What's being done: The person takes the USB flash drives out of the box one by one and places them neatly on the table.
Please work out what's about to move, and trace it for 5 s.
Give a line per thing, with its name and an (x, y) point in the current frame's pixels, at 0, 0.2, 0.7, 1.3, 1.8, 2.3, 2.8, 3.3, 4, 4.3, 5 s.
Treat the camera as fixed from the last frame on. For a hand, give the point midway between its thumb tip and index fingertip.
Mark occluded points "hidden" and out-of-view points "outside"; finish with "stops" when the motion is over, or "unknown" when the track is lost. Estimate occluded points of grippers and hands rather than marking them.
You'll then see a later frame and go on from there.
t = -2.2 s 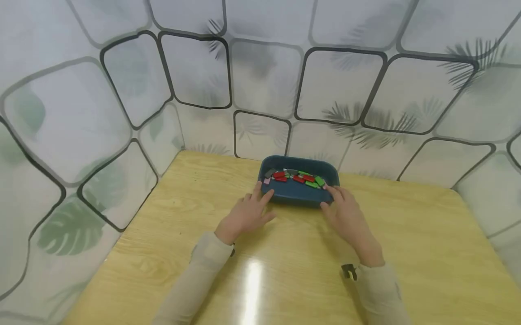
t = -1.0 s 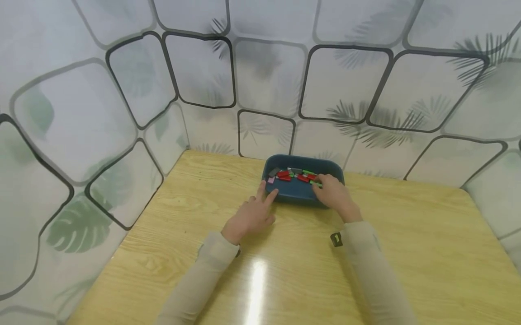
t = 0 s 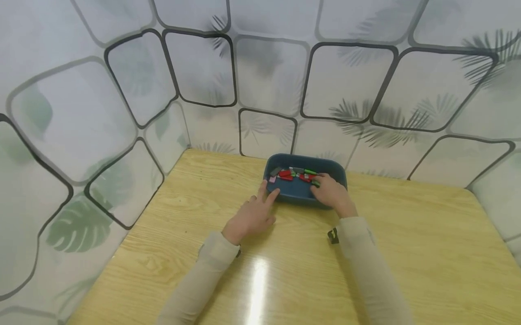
red USB flash drive: (312, 178) (312, 178) (312, 178) (316, 177) (316, 178) (317, 178) (316, 177) (316, 173) (315, 171) (315, 175) (304, 196)
right hand: (312, 181) (312, 181) (312, 182) (312, 184) (313, 185) (314, 187) (316, 181) (318, 178) (319, 177) (319, 180) (307, 197)

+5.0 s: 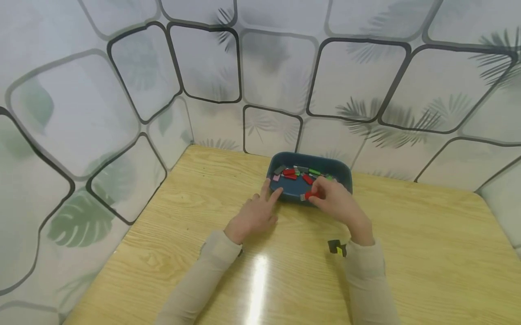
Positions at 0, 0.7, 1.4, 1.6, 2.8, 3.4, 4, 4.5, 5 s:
red USB flash drive: (308, 196) (303, 218) (297, 231) (296, 227) stops
right hand: (311, 197) (300, 214) (296, 223) (295, 219) (296, 210) (310, 182) (309, 186) stops

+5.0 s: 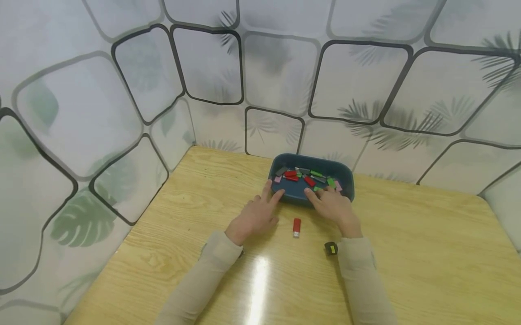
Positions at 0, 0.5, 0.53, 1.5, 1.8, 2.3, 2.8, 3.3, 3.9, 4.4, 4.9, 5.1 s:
green USB flash drive: (320, 189) (320, 189) (320, 189) (318, 192) (319, 190) (323, 185) (329, 179) (315, 185) (311, 206) (314, 228) (315, 235) (315, 236)
right hand: (311, 190) (310, 192) (310, 192) (313, 198) (316, 198) (323, 187) (324, 179) (312, 183) (309, 208) (307, 223) (308, 227) (310, 227)

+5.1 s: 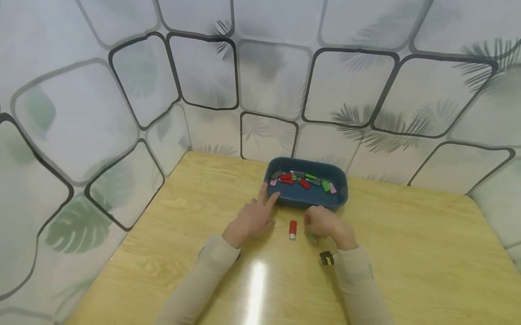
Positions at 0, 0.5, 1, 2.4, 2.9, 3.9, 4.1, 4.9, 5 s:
right hand: (306, 229) (304, 228) (307, 232) (315, 201) (315, 193) (314, 184) stops

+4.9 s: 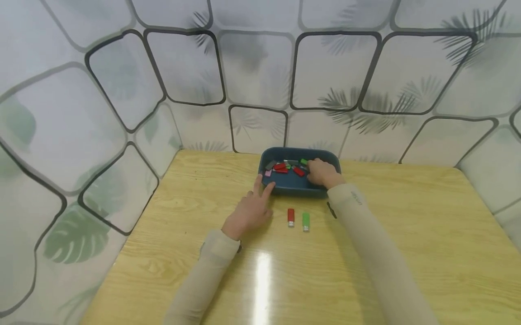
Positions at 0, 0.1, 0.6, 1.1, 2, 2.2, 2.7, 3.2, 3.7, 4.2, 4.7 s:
gray USB flash drive: (305, 168) (305, 168) (307, 169) (308, 173) (311, 172) (311, 171) (315, 163) (315, 164) (313, 169) stops

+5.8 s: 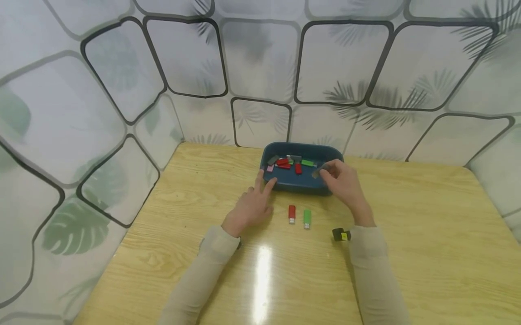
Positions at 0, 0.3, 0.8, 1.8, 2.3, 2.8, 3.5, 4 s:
gray USB flash drive: (317, 172) (316, 179) (315, 196) (317, 218) stops
left hand: (273, 191) (273, 191) (273, 191) (273, 192) (273, 191) (270, 183) stops
right hand: (321, 170) (318, 178) (314, 190) (313, 210) (314, 209) (314, 207) (320, 192) (320, 189)

